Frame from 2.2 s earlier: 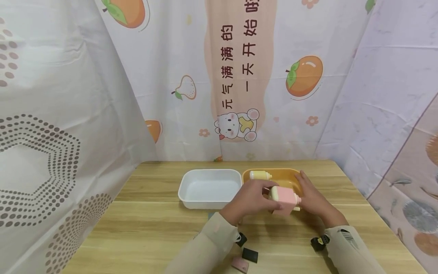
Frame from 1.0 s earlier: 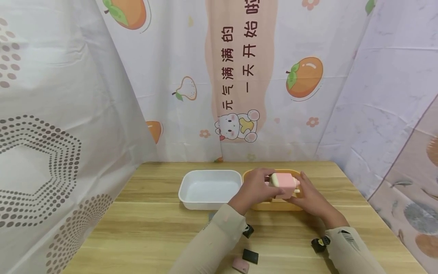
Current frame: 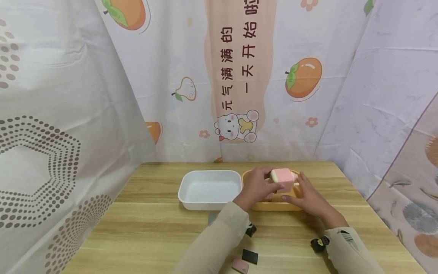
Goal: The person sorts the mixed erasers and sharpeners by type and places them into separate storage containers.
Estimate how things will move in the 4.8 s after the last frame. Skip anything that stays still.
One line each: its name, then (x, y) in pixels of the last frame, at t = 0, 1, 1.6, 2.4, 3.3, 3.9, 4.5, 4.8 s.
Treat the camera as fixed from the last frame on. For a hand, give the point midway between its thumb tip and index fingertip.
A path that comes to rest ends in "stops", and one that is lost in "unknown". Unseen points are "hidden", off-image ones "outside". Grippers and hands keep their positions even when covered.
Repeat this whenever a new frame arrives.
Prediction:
pink milk-carton-shaped sharpener: (283, 179) (286, 182) (284, 184) (283, 186) stops
left hand: (283, 180) (286, 185) (285, 187) (282, 187) (280, 189) (280, 189) (271, 181) (257, 178)

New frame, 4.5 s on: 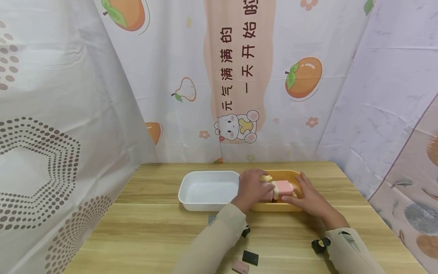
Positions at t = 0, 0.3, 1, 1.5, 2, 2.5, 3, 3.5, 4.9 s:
left hand: (272, 181) (257, 178) (219, 179) (198, 182) (195, 185) stops

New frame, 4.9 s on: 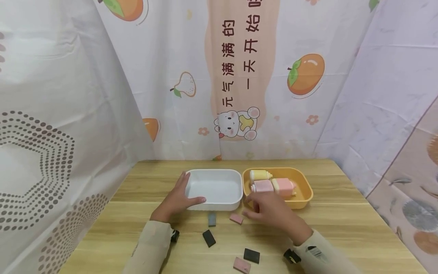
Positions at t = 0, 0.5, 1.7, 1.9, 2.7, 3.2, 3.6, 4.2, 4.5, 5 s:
pink rectangular eraser: (236, 218) (236, 218) (236, 218) (237, 217) (235, 214) (234, 212) (232, 208) (229, 194) stops
right hand: (244, 212) (241, 224) (237, 226) (236, 223) (237, 218) (236, 215) (234, 211) (230, 198) stops

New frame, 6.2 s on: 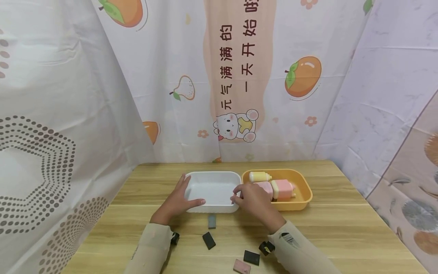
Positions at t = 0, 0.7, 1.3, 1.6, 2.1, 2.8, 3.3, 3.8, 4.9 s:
gray rectangular eraser: (211, 221) (211, 221) (211, 221) (211, 221) (211, 221) (211, 221) (211, 221) (213, 222) (222, 234)
right hand: (230, 199) (230, 199) (230, 198) (230, 199) (225, 205) (217, 219) (212, 228) (214, 238) (221, 239)

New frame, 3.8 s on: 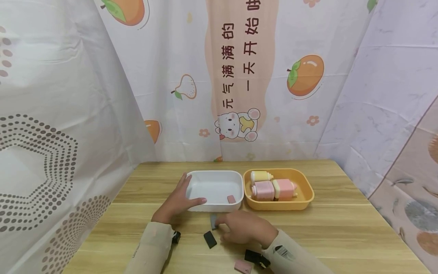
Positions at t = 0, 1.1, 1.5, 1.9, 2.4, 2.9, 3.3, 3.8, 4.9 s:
gray rectangular eraser: (214, 221) (223, 233) (222, 233) (223, 230) (223, 227) (222, 221) (220, 216) (224, 203) (230, 195)
right hand: (215, 237) (222, 238) (222, 239) (223, 236) (223, 230) (221, 224) (220, 219) (223, 206) (229, 198)

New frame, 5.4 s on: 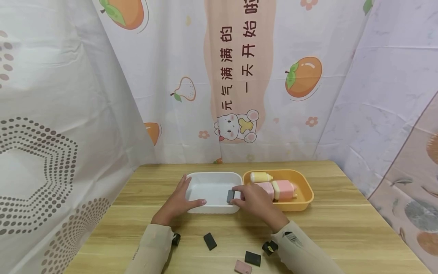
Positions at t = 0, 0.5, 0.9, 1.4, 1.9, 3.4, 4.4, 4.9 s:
right hand: (229, 199) (230, 198) (229, 198) (228, 197) (229, 197) (246, 224) (257, 256) (258, 266)

